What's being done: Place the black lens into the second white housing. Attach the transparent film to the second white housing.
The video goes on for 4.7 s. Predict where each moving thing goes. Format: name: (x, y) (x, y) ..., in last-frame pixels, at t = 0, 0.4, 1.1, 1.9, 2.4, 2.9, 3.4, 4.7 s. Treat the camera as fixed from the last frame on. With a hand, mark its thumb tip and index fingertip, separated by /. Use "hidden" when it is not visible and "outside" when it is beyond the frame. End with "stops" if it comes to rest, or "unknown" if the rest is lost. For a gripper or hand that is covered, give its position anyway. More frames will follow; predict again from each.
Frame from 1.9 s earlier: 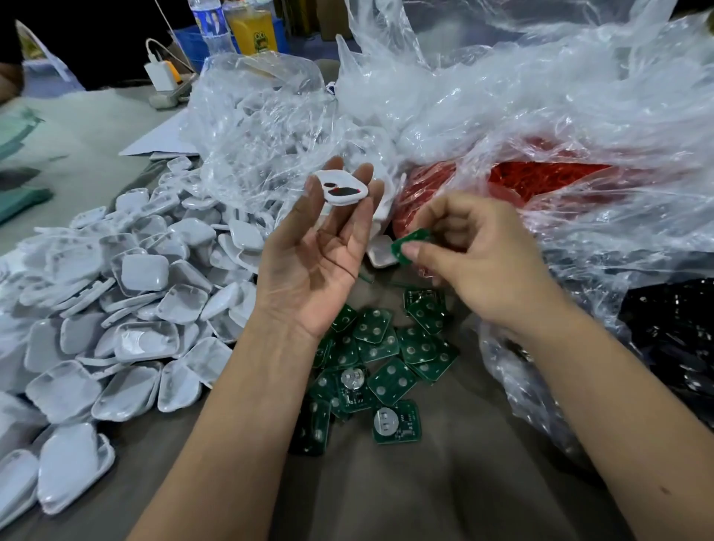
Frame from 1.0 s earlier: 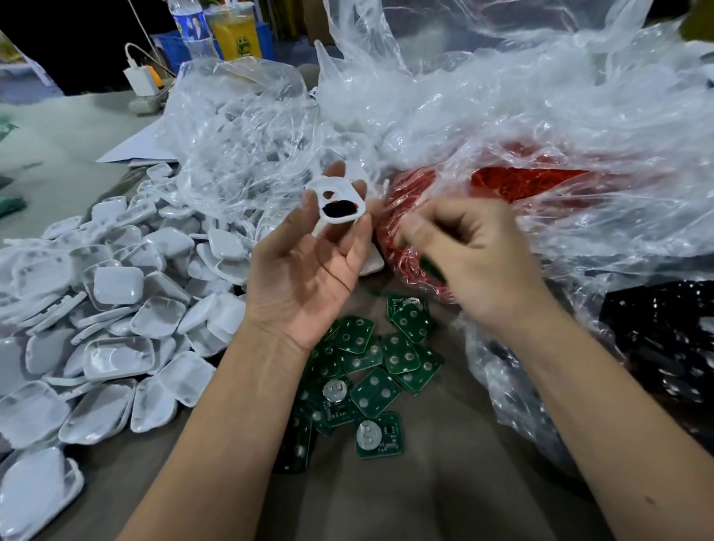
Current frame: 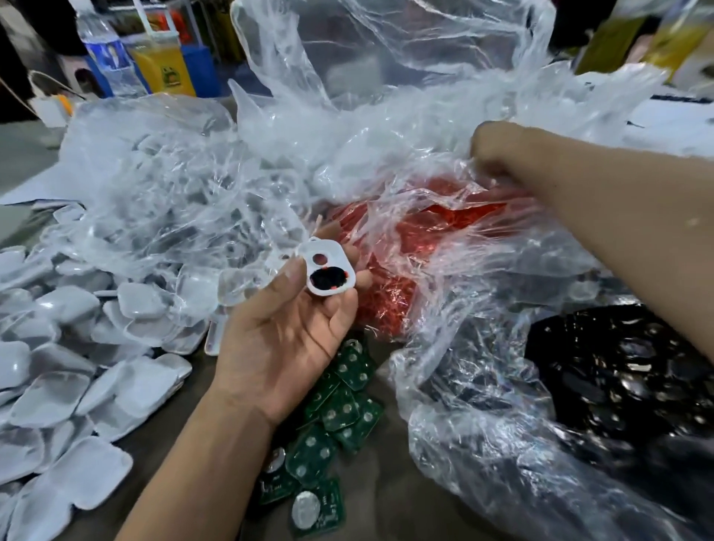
white housing with black lens: (327, 268) (322, 268) (301, 259) (298, 260) (337, 278) (342, 285) (342, 284) (339, 272)
left hand: (309, 264)/(345, 242) (313, 268)/(343, 238) (290, 256)/(316, 234) (284, 260)/(307, 237) (336, 301)/(333, 246) (346, 307)/(345, 246) (350, 306)/(346, 247) (336, 299)/(336, 237)
right hand: (486, 176)/(489, 173) (505, 135)/(506, 126) (343, 137)/(351, 142) (337, 269)/(334, 258) (353, 259)/(358, 247) (331, 275)/(337, 263) (333, 271)/(340, 263) (360, 245)/(358, 241)

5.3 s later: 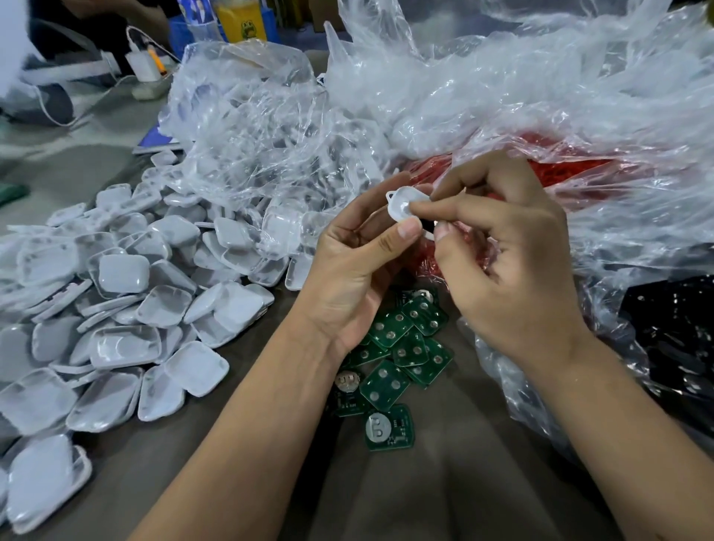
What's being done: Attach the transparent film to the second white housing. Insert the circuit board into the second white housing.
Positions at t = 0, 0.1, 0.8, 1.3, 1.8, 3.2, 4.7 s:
white housing with black lens: (412, 209) (409, 208) (421, 205) (403, 209) (320, 173) (395, 288) (398, 293)
green circuit board: hidden hidden hidden hidden (388, 319) (456, 211) (425, 235)
left hand: (415, 233)/(413, 186) (412, 228)/(409, 184) (407, 211)/(426, 180) (398, 217)/(422, 163) (309, 178)/(337, 160) (397, 313)/(389, 270) (413, 252)/(394, 265)
right hand: (442, 224)/(417, 210) (439, 222)/(412, 207) (477, 201)/(443, 194) (452, 211)/(438, 212) (375, 337)/(383, 309) (456, 208)/(453, 189) (418, 233)/(426, 228)

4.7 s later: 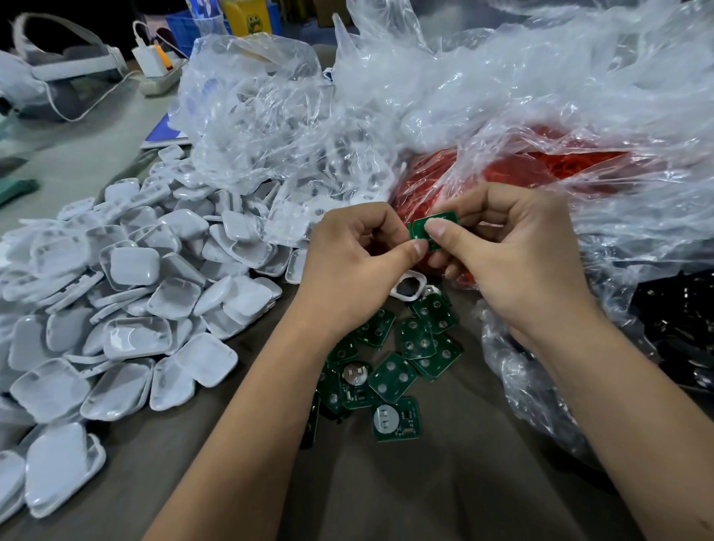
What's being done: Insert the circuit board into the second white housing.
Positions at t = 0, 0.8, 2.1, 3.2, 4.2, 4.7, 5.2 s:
white housing with black lens: (406, 286) (406, 286) (398, 259) (410, 251) (397, 239) stops
green circuit board: (433, 229) (431, 236) (424, 233) (414, 247) (457, 246) (478, 198) hidden
left hand: (421, 245)/(402, 258) (414, 254)/(396, 265) (418, 286)/(391, 251) (429, 263)/(408, 242) (419, 257)/(386, 233) (414, 261)/(383, 240) (419, 258)/(389, 235)
right hand: (427, 226)/(434, 222) (423, 234)/(433, 231) (423, 231)/(434, 223) (417, 231)/(429, 235) (444, 204)/(446, 219) (446, 152)/(429, 170) (461, 62)/(446, 60)

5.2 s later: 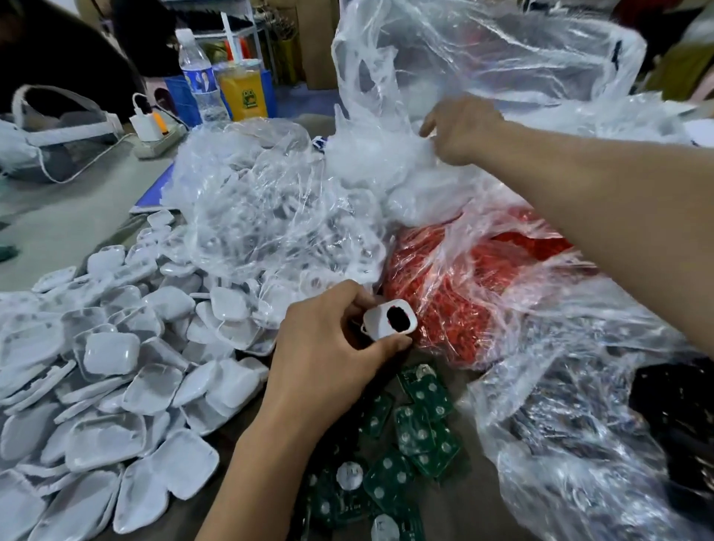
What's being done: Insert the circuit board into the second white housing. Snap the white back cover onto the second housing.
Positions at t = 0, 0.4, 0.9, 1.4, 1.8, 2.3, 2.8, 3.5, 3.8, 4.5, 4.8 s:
white housing with black lens: (389, 320) (388, 318) (389, 317) (391, 325) (381, 361) stops
transparent film: hidden hidden hidden hidden hidden (373, 310) (394, 316) (416, 289) (396, 313) (398, 291) (397, 329)
left hand: (412, 339)/(381, 315) (414, 338)/(382, 315) (412, 338)/(382, 315) (411, 347)/(384, 322) (399, 391)/(372, 354) (377, 358)/(370, 318) (377, 342)/(369, 320) (392, 181)/(398, 188) (378, 296)/(389, 302) (390, 305)/(379, 294) (378, 312)/(384, 311)
right hand: (442, 142)/(428, 139) (428, 135)/(419, 131) (405, 135)/(431, 144) (415, 187)/(415, 167) (442, 127)/(451, 142) (382, 319)/(387, 314) (406, 303)/(407, 305) (432, 282)/(423, 292) (410, 299)/(408, 320) (419, 293)/(418, 320) (422, 284)/(416, 293)

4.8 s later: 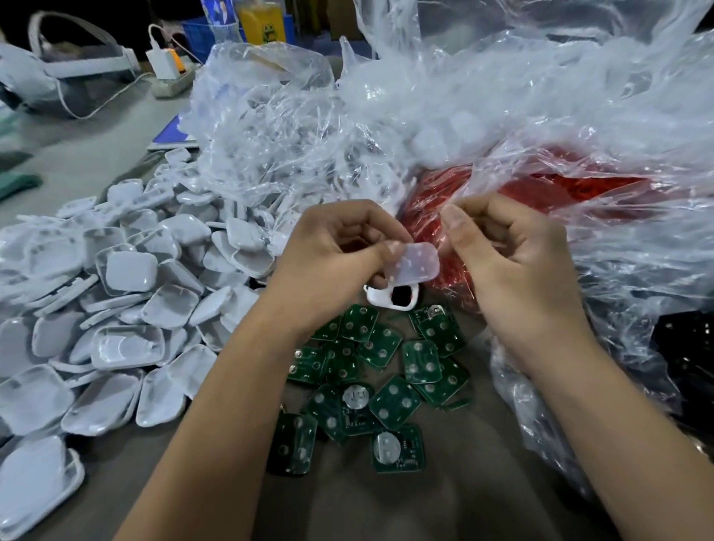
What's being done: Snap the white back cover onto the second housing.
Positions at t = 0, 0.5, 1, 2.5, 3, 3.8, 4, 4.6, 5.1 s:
white housing with black lens: (393, 294) (393, 293) (392, 290) (409, 268) (428, 238) (406, 228) (406, 232) (402, 215) (390, 208)
transparent film: (413, 264) (415, 270) (393, 283) (409, 267) (426, 237) (406, 227) (406, 230) (401, 212) (392, 209)
left hand: (394, 247)/(400, 245) (402, 322)/(397, 272) (399, 317)/(384, 276) (414, 294)/(401, 257) (439, 268)/(438, 224) (409, 244)/(419, 218) (410, 237)/(427, 212) (409, 224)/(426, 188) (397, 237)/(403, 179)
right hand: (443, 215)/(436, 226) (423, 250)/(427, 248) (406, 265)/(406, 262) (418, 255)/(417, 264) (442, 232)/(451, 223) (444, 218)/(409, 217) (442, 219)/(407, 221) (427, 226)/(421, 200) (472, 244)/(451, 215)

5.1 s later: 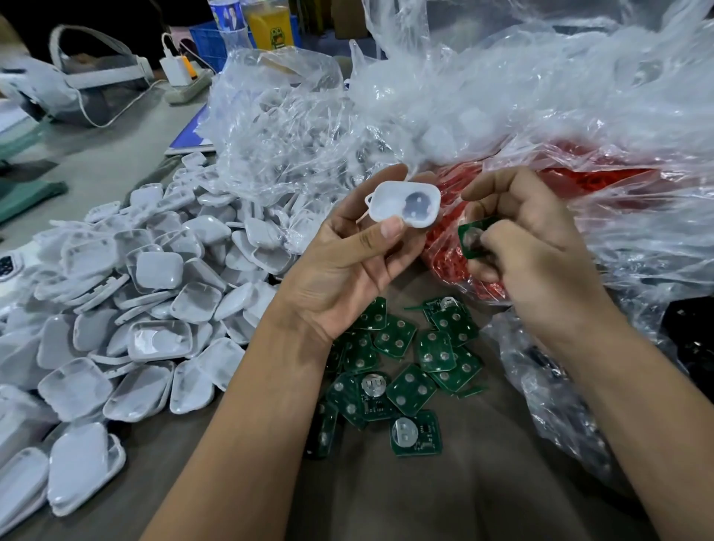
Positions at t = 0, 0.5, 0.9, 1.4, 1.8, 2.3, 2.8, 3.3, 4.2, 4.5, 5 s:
white housing with black lens: (404, 204) (403, 239) (430, 242) (440, 242) (440, 242) (443, 245) (447, 237) (436, 247) (432, 239) stops
green circuit board: (477, 238) (454, 212) (450, 217) (446, 235) (445, 238) (446, 245) (451, 238) (440, 248) (435, 242) stops
transparent film: (405, 204) (404, 239) (431, 243) hidden hidden hidden hidden hidden hidden hidden hidden
left hand: (411, 231)/(415, 175) (415, 271)/(401, 219) (446, 268)/(423, 222) (462, 266)/(435, 227) (462, 264)/(435, 227) (469, 268)/(440, 230) (461, 266)/(443, 220) (434, 252)/(426, 237) (430, 245)/(424, 237) (427, 246)/(429, 229) (427, 259)/(430, 220)
right hand: (483, 237)/(462, 209) (454, 228)/(458, 191) (460, 214)/(460, 198) (460, 217)/(462, 216) (457, 220)/(459, 218) (452, 231)/(461, 231) (457, 234)/(465, 236) (451, 240)/(459, 242) (445, 243)/(460, 249) stops

